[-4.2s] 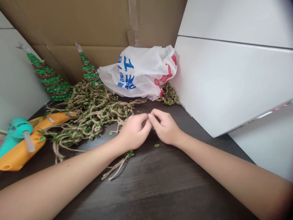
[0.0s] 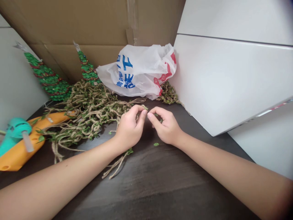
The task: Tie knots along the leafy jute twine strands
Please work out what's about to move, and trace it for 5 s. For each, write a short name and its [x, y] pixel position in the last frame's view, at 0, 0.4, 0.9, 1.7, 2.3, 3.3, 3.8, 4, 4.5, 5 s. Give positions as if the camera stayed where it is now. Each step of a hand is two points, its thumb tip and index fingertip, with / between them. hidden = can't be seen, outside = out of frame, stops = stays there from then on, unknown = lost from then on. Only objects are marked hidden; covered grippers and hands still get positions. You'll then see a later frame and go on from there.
knotted leafy jute twine strand: [145, 109] [146, 111] [150, 108] [149, 112] [144, 131] [147, 137] [148, 138] [147, 135] [147, 131] [146, 133]
left hand: [146, 112]/[146, 114] [148, 115]/[145, 117] [147, 116]/[145, 114] [147, 115]/[149, 111] [146, 114]/[147, 114] [147, 114]/[150, 115] [153, 117]/[153, 123] [150, 116]/[154, 113] [149, 114]/[154, 114] [147, 114]/[151, 111]
right hand: [148, 114]/[149, 121] [150, 111]/[153, 121] [160, 104]/[161, 114] [148, 114]/[149, 119] [148, 119]/[150, 123] [149, 116]/[155, 123] [152, 110]/[151, 116] [149, 113]/[150, 121] [147, 118]/[144, 120] [150, 112]/[148, 116]

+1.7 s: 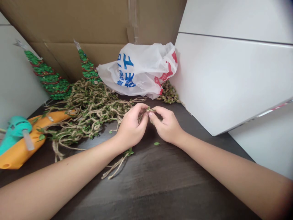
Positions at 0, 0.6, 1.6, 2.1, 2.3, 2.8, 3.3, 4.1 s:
knotted leafy jute twine strand: [149, 111] [145, 131] [148, 136] [149, 137] [148, 134] [148, 130] [147, 132] [148, 135]
left hand: [147, 114]/[149, 110] [147, 113]/[148, 113] [148, 113]/[150, 114] [153, 116]/[154, 122] [151, 115]/[155, 112] [150, 113]/[155, 113] [147, 113]/[152, 110] [147, 117]/[152, 115]
right hand: [149, 113]/[149, 118] [148, 118]/[151, 122] [150, 116]/[156, 122] [152, 109]/[152, 115] [150, 112]/[151, 120] [148, 117]/[144, 119] [151, 111]/[148, 115] [149, 114]/[153, 119]

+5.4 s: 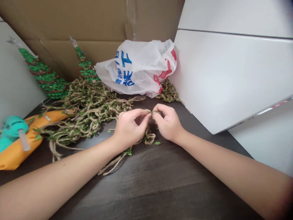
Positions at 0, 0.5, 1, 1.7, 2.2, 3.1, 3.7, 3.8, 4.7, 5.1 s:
left hand: [149, 116]/[151, 117] [150, 116]/[151, 115] [151, 116]/[152, 116] [151, 116]/[152, 118] [149, 113]/[149, 114] [147, 114]/[152, 107] [150, 114]/[150, 119] [150, 112]/[149, 120] [151, 119]/[149, 125] [149, 119]/[148, 125]
right hand: [154, 114]/[157, 119] [154, 113]/[156, 120] [155, 112]/[157, 119] [155, 112]/[158, 119] [159, 106]/[161, 112] [150, 115]/[154, 120] [151, 112]/[153, 117] [151, 111]/[153, 115] [150, 112]/[152, 116] [150, 113]/[152, 116]

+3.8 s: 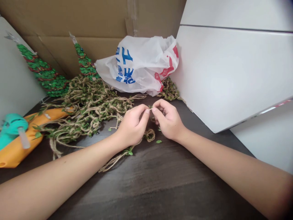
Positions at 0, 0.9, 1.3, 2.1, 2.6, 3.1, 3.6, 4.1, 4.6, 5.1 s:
knotted leafy jute twine strand: [150, 134] [151, 138] [151, 139] [152, 139] [152, 139] [152, 141] [153, 142] [153, 142] [152, 139] [150, 135]
left hand: [151, 110]/[150, 119] [152, 117]/[149, 124] [150, 117]/[149, 123] [151, 118]/[148, 125] [151, 118]/[147, 125] [152, 120]/[148, 125] [151, 121]/[149, 125] [152, 120]/[150, 125] [154, 115]/[157, 112] [148, 109]/[151, 113]
right hand: [152, 109]/[154, 113] [151, 111]/[153, 114] [151, 111]/[153, 114] [151, 112]/[152, 115] [151, 112]/[153, 115] [153, 113]/[153, 116] [152, 113]/[153, 116] [152, 110]/[153, 114] [151, 109]/[154, 117] [150, 114]/[148, 117]

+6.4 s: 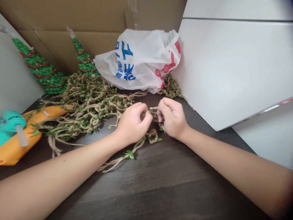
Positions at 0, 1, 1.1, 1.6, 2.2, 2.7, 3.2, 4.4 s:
left hand: [148, 113]/[145, 119] [148, 114]/[152, 111] [149, 116]/[152, 112] [150, 117]/[152, 112] [150, 117]/[152, 112] [151, 118]/[152, 112] stops
right hand: [159, 105]/[163, 115] [151, 112]/[156, 118] stops

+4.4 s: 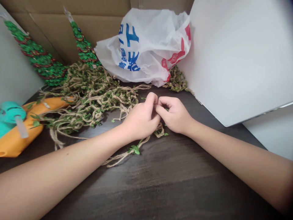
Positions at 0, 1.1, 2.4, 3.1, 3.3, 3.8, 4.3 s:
knotted leafy jute twine strand: [159, 130] [159, 130] [158, 128] [159, 123] [159, 119] [160, 115] [159, 120]
left hand: [156, 114]/[159, 106] [156, 114]/[158, 107] [158, 108]/[158, 109] [160, 105]/[165, 96] [158, 103]/[162, 98] [156, 104]/[162, 102] [157, 105]/[162, 105]
right hand: [157, 108]/[162, 113] [157, 108]/[162, 114] [157, 100]/[161, 108] [155, 101]/[154, 104] [156, 100]/[157, 106] [167, 88]/[168, 97] [160, 102]/[155, 95]

